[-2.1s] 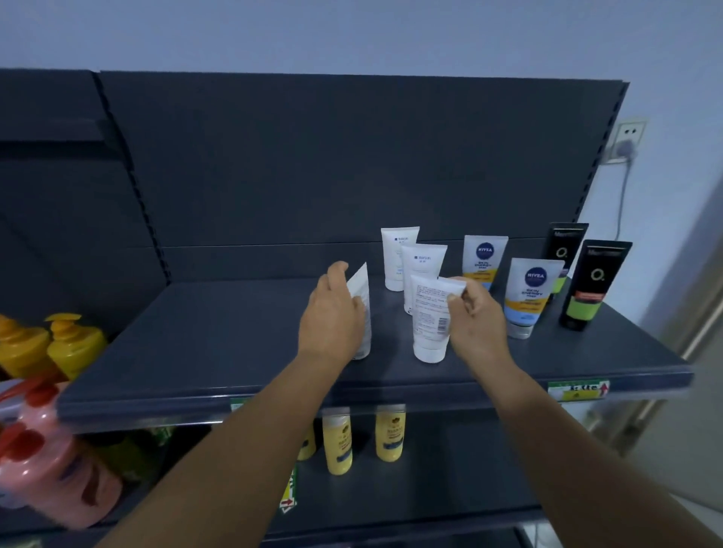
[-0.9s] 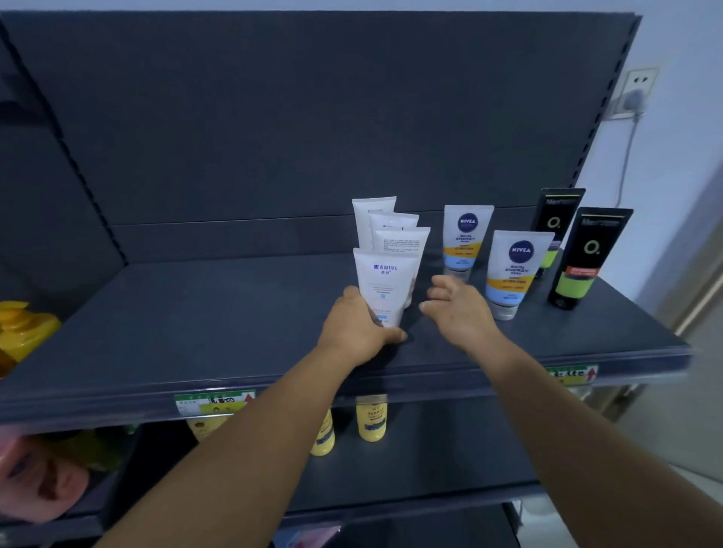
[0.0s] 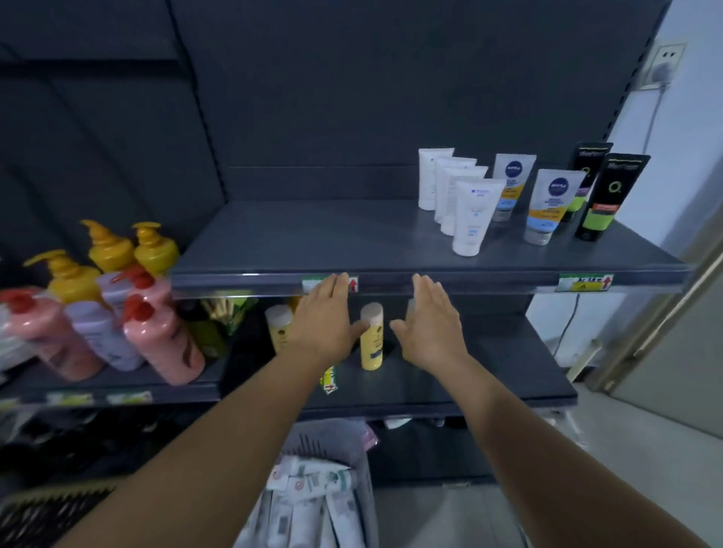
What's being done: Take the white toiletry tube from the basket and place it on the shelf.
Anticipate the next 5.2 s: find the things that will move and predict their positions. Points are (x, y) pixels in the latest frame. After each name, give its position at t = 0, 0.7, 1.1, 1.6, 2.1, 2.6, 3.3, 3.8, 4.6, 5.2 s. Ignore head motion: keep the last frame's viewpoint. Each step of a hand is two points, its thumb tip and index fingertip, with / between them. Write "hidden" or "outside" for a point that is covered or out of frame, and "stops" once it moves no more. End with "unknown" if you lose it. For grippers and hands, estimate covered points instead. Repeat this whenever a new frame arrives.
white tube with red logo and green leaf: hidden hidden (250, 486) (250, 486) (263, 497) (250, 480) (236, 310) (293, 208) (349, 176) (351, 178)
white tube with red logo and green leaf: hidden hidden hidden hidden (308, 487) (290, 480) (302, 308) (352, 218) (382, 183) (384, 177)
left hand: (368, 315)/(340, 266) (253, 481)/(227, 439) (257, 523)/(235, 489) (257, 514)/(246, 485) (271, 521)/(243, 504) (257, 504)/(244, 504) (239, 337)/(227, 309) (297, 222)/(282, 202) (355, 184)/(346, 174) (327, 210)/(299, 177)
right hand: (396, 316)/(419, 270) (278, 475)/(298, 423) (293, 510)/(306, 460) (297, 494)/(296, 460) (284, 504)/(309, 474) (272, 490)/(276, 477) (272, 310)/(276, 292) (336, 205)/(338, 193) (380, 172)/(382, 163) (352, 206)/(378, 179)

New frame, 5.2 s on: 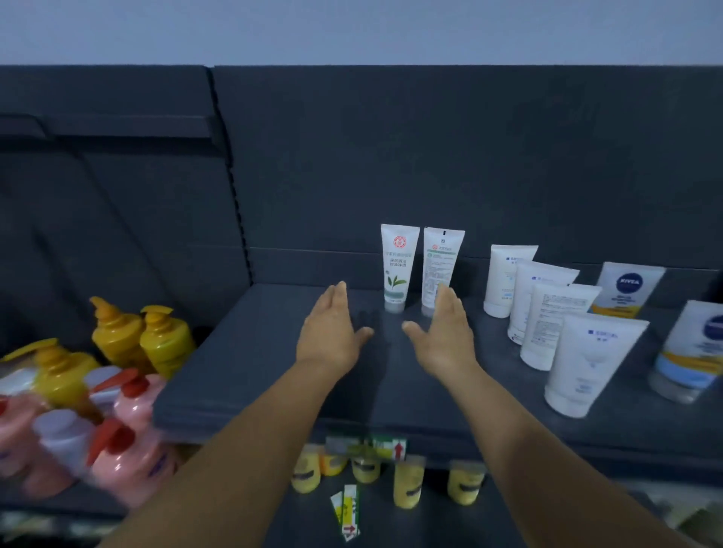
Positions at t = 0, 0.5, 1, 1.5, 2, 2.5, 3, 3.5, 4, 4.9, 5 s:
white tube with red logo and green leaf: hidden hidden hidden outside outside outside outside outside outside (382, 306) (391, 301)
white tube with red logo and green leaf: hidden hidden hidden hidden hidden outside outside outside outside (442, 319) (442, 310)
left hand: (369, 325)/(338, 277) outside/(225, 479) outside outside outside outside outside outside outside (391, 337)/(374, 306) (400, 331)/(383, 302)
right hand: (404, 322)/(439, 285) outside/(337, 466) outside outside outside outside outside outside outside (440, 315)/(441, 301) (439, 307)/(439, 294)

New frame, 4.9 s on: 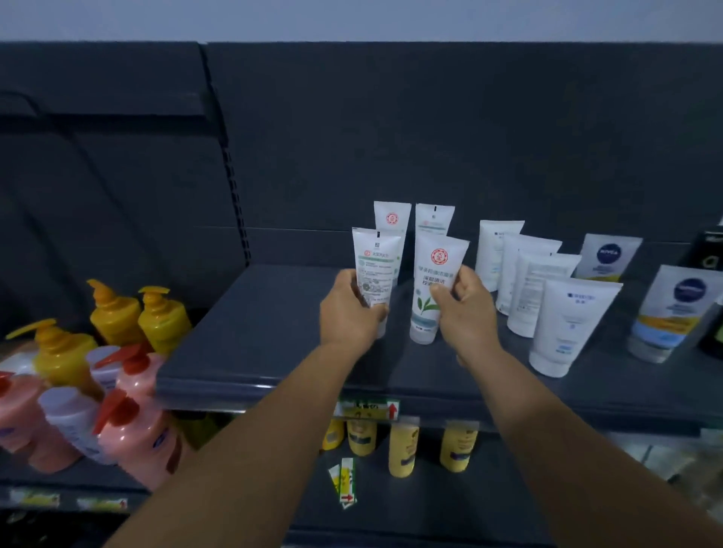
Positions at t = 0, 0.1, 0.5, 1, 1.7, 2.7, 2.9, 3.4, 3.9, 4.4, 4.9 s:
white tube with red logo and green leaf: (376, 276) (384, 273) (386, 255) (387, 243) stops
white tube with red logo and green leaf: (433, 287) (432, 280) (429, 262) (432, 243) stops
white tube with red logo and green leaf: hidden hidden hidden hidden hidden outside outside outside outside outside (239, 517)
white tube with red logo and green leaf: hidden hidden hidden hidden outside outside outside outside outside outside (301, 503)
left hand: (385, 305)/(368, 277) (393, 301)/(376, 274) (394, 279)/(380, 258) (350, 333)/(320, 285) outside/(149, 546) outside outside outside outside outside outside/(228, 519)
right hand: (431, 284)/(432, 271) (430, 277)/(430, 265) (434, 260)/(432, 248) (394, 326)/(426, 281) outside/(273, 519) outside outside outside outside outside (285, 522)/(272, 507)

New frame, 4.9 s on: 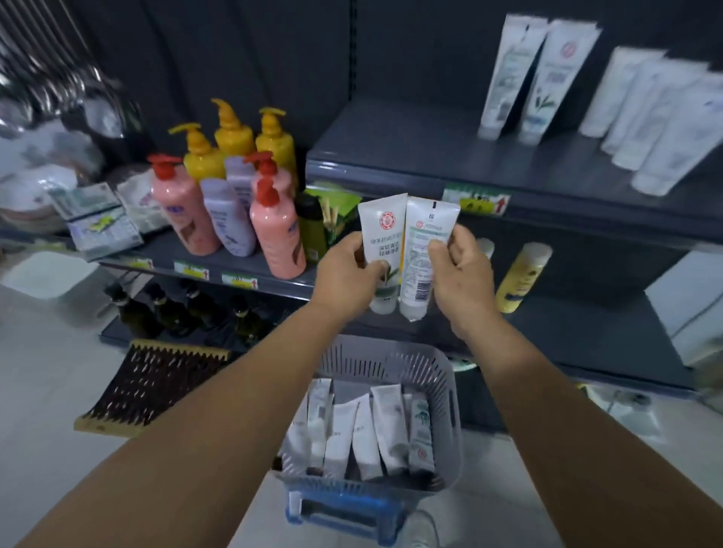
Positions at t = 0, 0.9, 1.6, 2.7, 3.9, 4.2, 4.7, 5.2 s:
white tube with red logo and green leaf: (384, 251) (495, 108) (504, 91) stops
white tube with red logo and green leaf: (423, 256) (545, 117) (547, 95) stops
white tube with red logo and green leaf: (420, 434) (420, 434) (420, 434) (420, 434) (420, 434) (411, 398) (398, 411) (381, 423)
left hand: (384, 264)/(384, 241) (504, 99)/(504, 83) (495, 109)/(482, 73) (343, 355)/(325, 318) (344, 423)/(335, 400) (345, 422)/(334, 404) (336, 426)/(329, 393) (334, 421)/(324, 405)
right hand: (432, 241)/(423, 229) (577, 82)/(571, 69) (562, 96)/(568, 87) (369, 351)/(389, 314) (380, 418)/(383, 390) (398, 421)/(411, 392) (388, 435)/(391, 395) (391, 419)/(397, 393)

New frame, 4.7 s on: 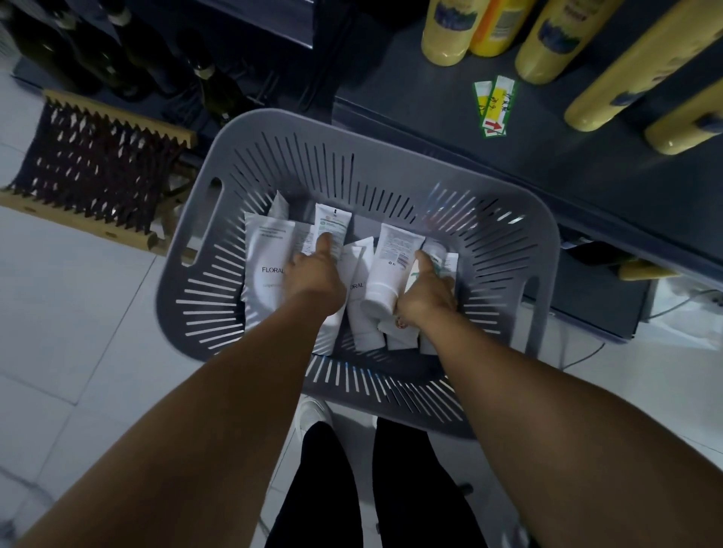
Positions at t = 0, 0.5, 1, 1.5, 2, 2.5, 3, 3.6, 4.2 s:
white tube with red logo and green leaf: (329, 235) (332, 233) outside hidden hidden hidden hidden hidden hidden
white tube with red logo and green leaf: (423, 276) (395, 292) (441, 170) hidden hidden hidden hidden hidden hidden
left hand: (328, 282)/(323, 232) (323, 281)/(312, 251) (385, 187)/(379, 63) unknown
right hand: (400, 307)/(417, 252) (412, 295)/(429, 256) (474, 164)/(426, 123) unknown

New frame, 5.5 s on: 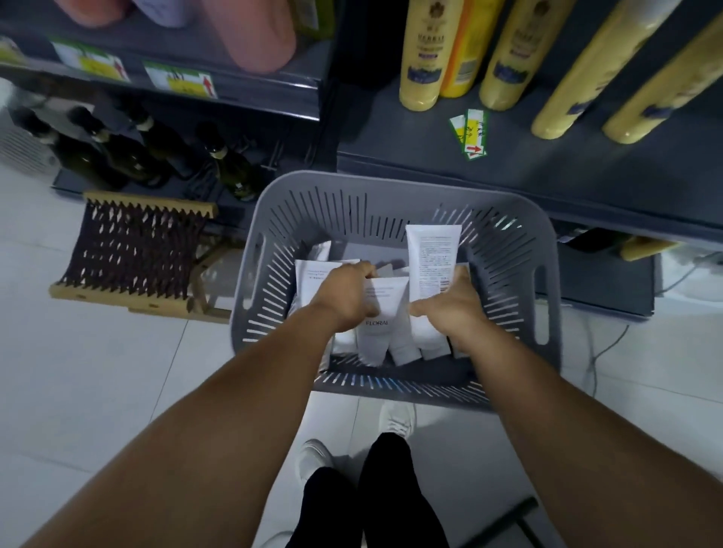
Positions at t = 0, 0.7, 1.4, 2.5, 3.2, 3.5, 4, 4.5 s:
white FLORAL tube: (380, 316) (387, 57) hidden outside outside outside hidden hidden
white FLORAL tube: (432, 280) outside hidden outside outside outside hidden hidden
left hand: (375, 311)/(376, 285) outside unknown
right hand: (410, 308)/(438, 278) outside unknown

